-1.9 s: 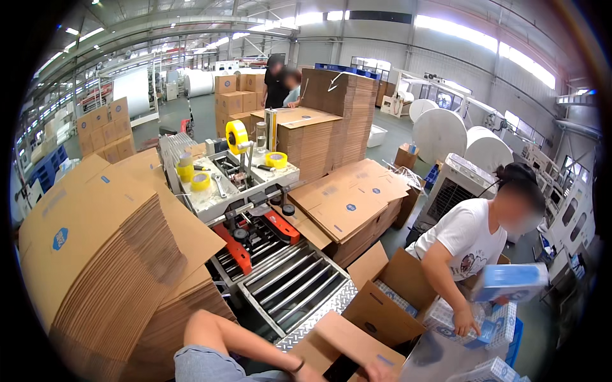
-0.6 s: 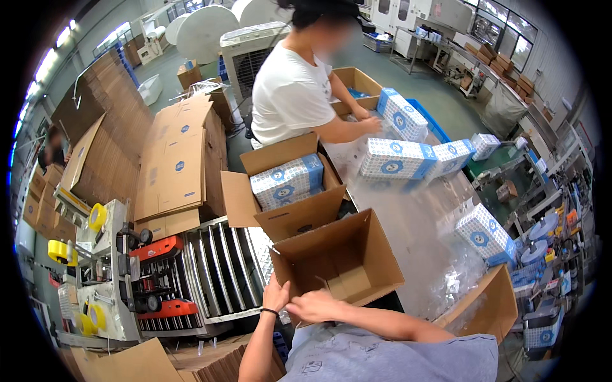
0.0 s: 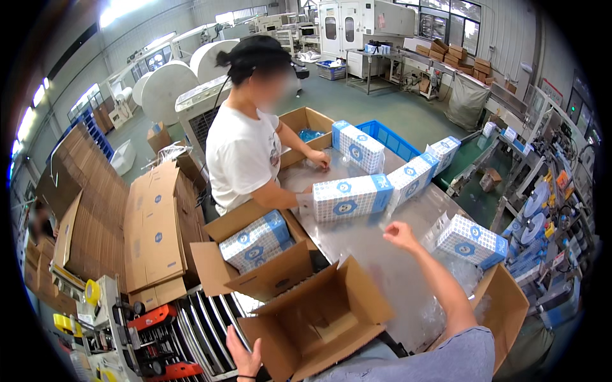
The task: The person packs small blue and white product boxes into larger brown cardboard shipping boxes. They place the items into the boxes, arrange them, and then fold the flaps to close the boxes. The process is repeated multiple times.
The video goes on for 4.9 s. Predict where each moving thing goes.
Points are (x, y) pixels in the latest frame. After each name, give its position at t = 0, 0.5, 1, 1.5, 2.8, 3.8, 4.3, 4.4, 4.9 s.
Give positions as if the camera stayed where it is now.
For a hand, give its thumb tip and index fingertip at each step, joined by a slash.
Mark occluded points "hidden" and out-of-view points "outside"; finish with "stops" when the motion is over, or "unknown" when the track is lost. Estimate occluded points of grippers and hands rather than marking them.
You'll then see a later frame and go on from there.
blue and white tissue pack: (352, 198) (348, 228) (369, 212) (317, 333) (325, 331) stops
blue and white tissue pack: (411, 179) (411, 179) (394, 210) (383, 208) hidden hidden (313, 318) stops
clear plastic adhesive hooks: hidden hidden hidden hidden (448, 277) (445, 275) (435, 273) (435, 274) (310, 330)
left hand: (256, 340)/(236, 326) (350, 247)/(351, 213) (349, 238)/(356, 199) (312, 347)/(312, 328) (370, 303)/(369, 304) (412, 279)/(412, 279) (400, 271)/(401, 270) (388, 267)/(390, 265) (314, 341)/(308, 337)
right hand: (382, 237)/(385, 229) (362, 234)/(350, 211) (383, 223)/(377, 198) (399, 236)/(389, 215) (449, 282)/(452, 266) (449, 275)/(450, 270) (434, 276)/(439, 269) (434, 275)/(438, 270) (331, 326)/(327, 319)

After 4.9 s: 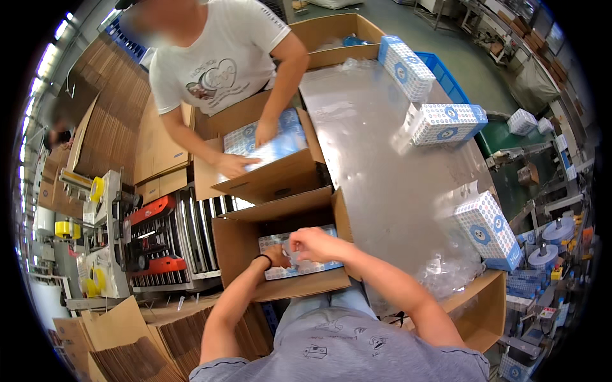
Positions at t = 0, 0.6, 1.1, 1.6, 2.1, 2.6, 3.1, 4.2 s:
blue and white tissue pack: (447, 124) (447, 124) (433, 131) (356, 169) (316, 199) (304, 275) (317, 285) hidden
blue and white tissue pack: (522, 121) (522, 121) (522, 121) (467, 108) (416, 143) (392, 136) (285, 219) (326, 226)
blue and white tissue pack: (545, 125) (545, 125) (545, 125) (545, 125) (545, 125) (545, 125) (545, 125) (436, 126)
left hand: (292, 262)/(289, 255) (290, 261)/(292, 254) (299, 243)/(303, 239) (364, 181)/(382, 144) (281, 196)/(275, 170) (301, 279)/(309, 261) (295, 261)/(296, 244) (353, 194)/(347, 170)
right hand: (307, 255)/(306, 247) (328, 255)/(328, 248) (423, 128)/(418, 101) (424, 130)/(423, 105) (396, 164)/(400, 125) (431, 174)/(424, 153) (294, 223)/(274, 218) (395, 159)/(389, 132)

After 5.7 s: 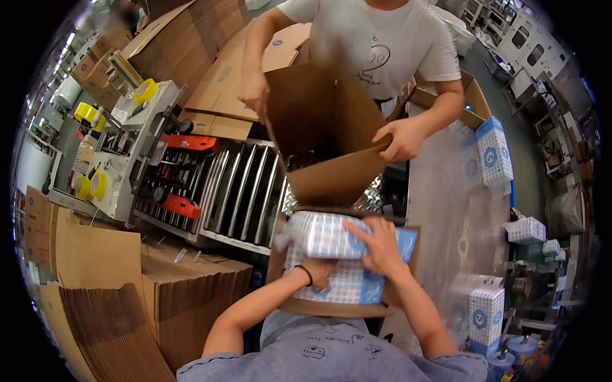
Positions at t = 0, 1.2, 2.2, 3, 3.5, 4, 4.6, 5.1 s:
brown cardboard shipping box: (344, 263) (337, 264) (307, 249) (175, 152) (155, 152) (149, 172) hidden hidden
blue and white tissue pack: (339, 236) (338, 265) hidden hidden hidden hidden hidden hidden
left hand: (326, 281)/(340, 253) (341, 309)/(353, 294) (289, 219)/(290, 203) (210, 156)/(208, 143) (206, 142)/(213, 138) (217, 224)/(220, 221) (73, 295)/(63, 286) unknown
right hand: (365, 250)/(348, 226) (366, 268)/(360, 255) (371, 260)/(374, 251) (243, 157)/(254, 150) (207, 169)/(218, 163) (314, 273)/(318, 268) (310, 284)/(311, 277) (318, 261)/(318, 254)

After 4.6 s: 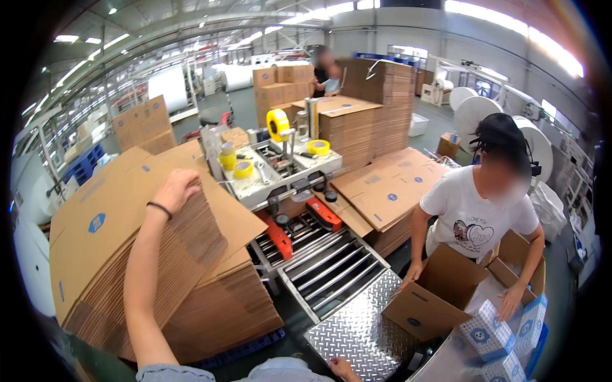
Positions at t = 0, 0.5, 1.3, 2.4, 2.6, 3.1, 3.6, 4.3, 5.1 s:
brown cardboard shipping box: (115, 215) (97, 205) (358, 295) (390, 339) (386, 352) (352, 323) (357, 329) (376, 331) (376, 345)
left hand: (196, 191)/(197, 178) (148, 142)/(147, 142) (366, 204)/(338, 183) (355, 365)/(373, 343) outside/(352, 381) (341, 306)/(354, 290) (314, 297)/(318, 308) (345, 305)/(349, 301) (351, 314)/(354, 308)
right hand: (327, 362)/(331, 360) (354, 348)/(357, 343) (402, 324)/(411, 324) (393, 365)/(408, 334) (386, 374)/(400, 360) (434, 357)/(429, 349) (384, 367)/(400, 357) (330, 326)/(344, 314) outside

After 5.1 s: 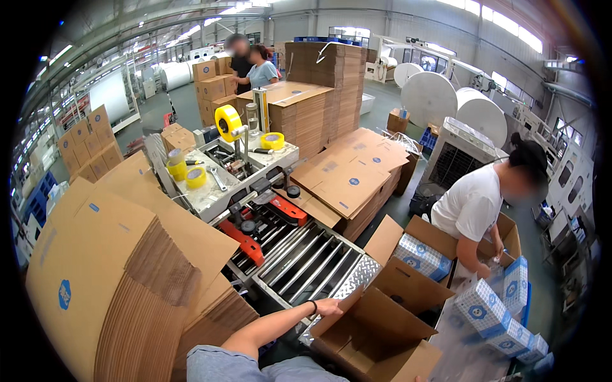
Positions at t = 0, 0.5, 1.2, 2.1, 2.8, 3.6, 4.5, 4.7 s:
brown cardboard shipping box: (375, 336) (377, 343) (371, 346) (387, 351) (398, 347) stops
blue and white tissue pack: hidden hidden (545, 342) (545, 342) (513, 333) (475, 351) (360, 361) (390, 365)
blue and white tissue pack: hidden hidden hidden (541, 352) (541, 352) (478, 353) (373, 346) (405, 351)
left hand: (341, 313)/(342, 305) (341, 313)/(342, 310) (324, 308)/(329, 304) (346, 321)/(342, 302) (456, 347)/(483, 322) (415, 355)/(436, 334) (342, 368)/(345, 357) (381, 364)/(387, 361)
right hand: (420, 373)/(425, 371) (424, 378)/(427, 379) (414, 376)/(416, 377) (425, 375)/(423, 376) (463, 341)/(471, 323) (472, 359)/(492, 342) (367, 363)/(363, 353) (451, 330)/(454, 317)

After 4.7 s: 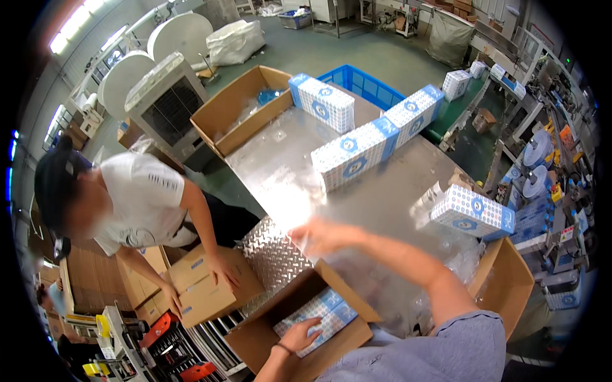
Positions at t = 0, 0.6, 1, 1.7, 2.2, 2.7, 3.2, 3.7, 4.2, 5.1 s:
blue and white tissue pack: (354, 153) (315, 220) (277, 243) (322, 324) (331, 338) (323, 327) stops
blue and white tissue pack: (413, 113) (387, 127) (372, 185) (266, 352) (304, 300) (295, 304) stops
clear plastic adhesive hooks: hidden hidden hidden hidden hidden hidden (422, 304) (412, 294) (418, 286) (300, 314)
left hand: (320, 332)/(320, 320) (315, 241)/(309, 198) (266, 292)/(231, 261) (323, 326)/(316, 316) (313, 327)/(302, 315) (390, 295)/(390, 289) (414, 309)/(417, 304) (405, 295)/(404, 288) (412, 284)/(410, 283) (292, 315)/(292, 313)
right hand: (306, 253)/(292, 239) (355, 142)/(339, 116) (359, 203)/(338, 170) (307, 337)/(274, 342) (300, 308)/(290, 305) (460, 291)/(459, 288) (426, 312)/(426, 309) (410, 304)/(417, 297) (419, 291)/(421, 290) (308, 307)/(303, 303)

